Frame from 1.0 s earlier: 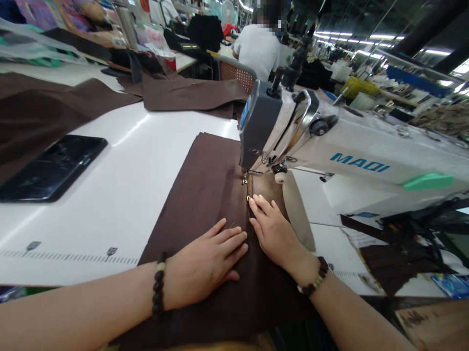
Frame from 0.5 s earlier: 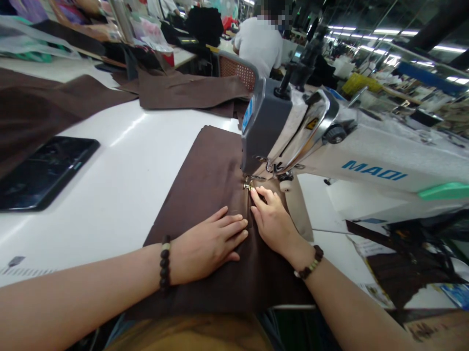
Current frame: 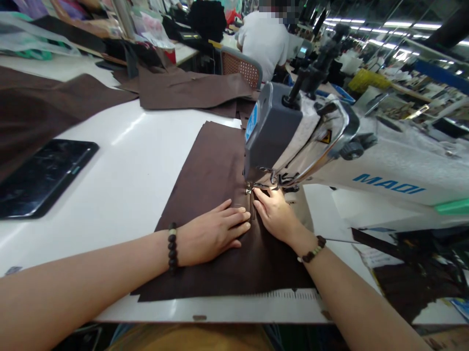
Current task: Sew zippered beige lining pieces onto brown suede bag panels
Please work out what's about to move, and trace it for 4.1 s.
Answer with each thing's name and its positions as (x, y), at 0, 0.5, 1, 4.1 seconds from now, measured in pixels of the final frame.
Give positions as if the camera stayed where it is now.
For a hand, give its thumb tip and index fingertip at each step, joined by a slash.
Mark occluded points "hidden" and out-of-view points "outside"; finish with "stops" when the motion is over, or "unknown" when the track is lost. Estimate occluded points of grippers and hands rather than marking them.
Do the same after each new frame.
brown suede panel with zipper and beige lining: (231, 203) (232, 194) (232, 194) (285, 217)
left hand: (243, 243)/(252, 229) (243, 238)/(250, 222) (248, 245)/(254, 221) (233, 238)/(247, 221)

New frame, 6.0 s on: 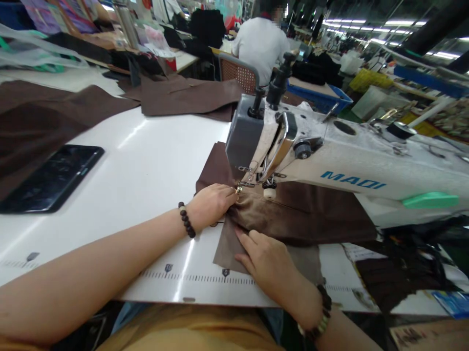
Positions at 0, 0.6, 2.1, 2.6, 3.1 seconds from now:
brown suede panel with zipper and beige lining: (278, 214) (287, 207) (301, 215) (286, 218) (280, 220)
left hand: (234, 203)/(236, 202) (234, 189)/(239, 190) (241, 197)/(244, 204) (242, 206)/(234, 209) (240, 225)/(233, 208)
right hand: (237, 254)/(233, 229) (238, 252)/(240, 212) unknown

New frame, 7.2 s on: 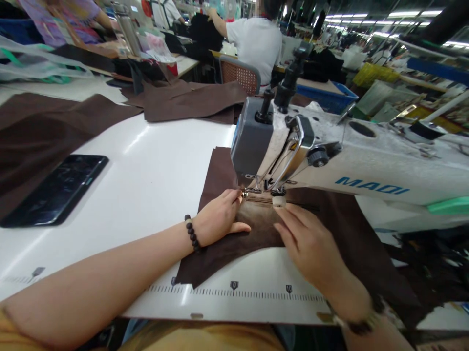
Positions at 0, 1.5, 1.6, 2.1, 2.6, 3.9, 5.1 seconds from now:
brown suede panel with zipper and beige lining: (278, 219) (282, 220) (282, 219) (277, 223) (259, 255) (252, 283) (271, 301)
left hand: (251, 231)/(243, 202) (251, 225)/(242, 200) (250, 225)/(241, 200) (241, 216)/(240, 201) (246, 241)/(249, 209) outside/(226, 306) outside
right hand: (273, 223)/(270, 207) (254, 209)/(249, 197) (254, 209)/(249, 197) (274, 226)/(269, 208) (253, 225)/(250, 205) (255, 230)/(246, 236) outside/(245, 310)

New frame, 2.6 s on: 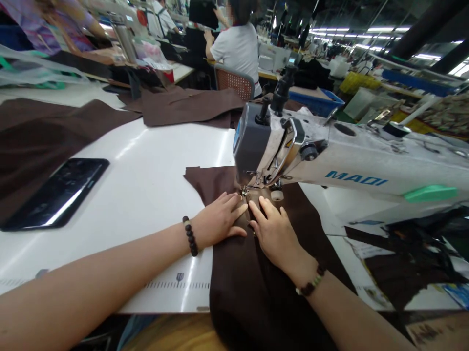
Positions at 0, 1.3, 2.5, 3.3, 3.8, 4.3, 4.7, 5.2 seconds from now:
brown suede panel with zipper and beige lining: (260, 249) (255, 273) (274, 281) (284, 264) (278, 257) (254, 297) (249, 280) (250, 278)
left hand: (248, 236)/(249, 206) (203, 342)/(232, 295) outside (250, 318)/(246, 322) (251, 319)/(235, 324) (232, 274)/(232, 240) (222, 346)/(239, 288) (234, 317)/(245, 284)
right hand: (253, 221)/(250, 203) (255, 225)/(247, 231) (267, 339)/(250, 297) (292, 336)/(276, 299) (284, 344)/(267, 299) outside/(242, 308) (255, 337)/(238, 309) (254, 251)/(244, 231)

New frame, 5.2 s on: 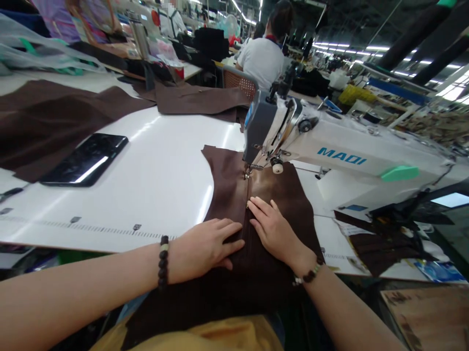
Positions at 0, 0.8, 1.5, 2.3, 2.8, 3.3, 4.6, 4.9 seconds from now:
brown suede panel with zipper and beige lining: (249, 239) (252, 227) (251, 221) (252, 217) (252, 219) (252, 215) (250, 200) (249, 199)
left hand: (235, 266)/(245, 243) (241, 265)/(248, 245) (240, 263)/(246, 244) (240, 251)/(246, 230) (245, 252)/(248, 231) (243, 239)/(247, 222) (244, 214)/(250, 198) (244, 219)/(249, 201)
right hand: (253, 219)/(246, 204) (256, 215)/(250, 202) (251, 194)/(250, 179) (254, 187)/(251, 176) (258, 210)/(250, 197) (254, 201)/(250, 188) (254, 192)/(250, 180) (254, 197)/(249, 182)

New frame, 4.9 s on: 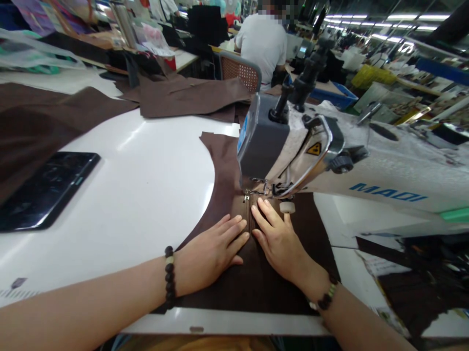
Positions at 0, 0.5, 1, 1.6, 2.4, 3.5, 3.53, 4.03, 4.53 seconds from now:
brown suede panel with zipper and beige lining: (251, 231) (250, 220) (249, 207) (245, 194) (246, 194) (280, 242) (281, 241) (284, 240) (283, 239)
left hand: (245, 261)/(251, 235) (244, 248)/(250, 228) (245, 231)/(251, 213) (244, 219)/(248, 206) (244, 217)/(249, 206) (248, 233)/(243, 204) (249, 233)/(243, 203) (248, 230)/(243, 202) (249, 227)/(241, 203)
right hand: (257, 228)/(251, 207) (257, 219)/(251, 200) (256, 206)/(251, 201) (261, 204)/(256, 208) (261, 202)/(256, 206) (253, 221)/(251, 200) (253, 221)/(251, 200) (251, 219)/(250, 199) (251, 215)/(249, 198)

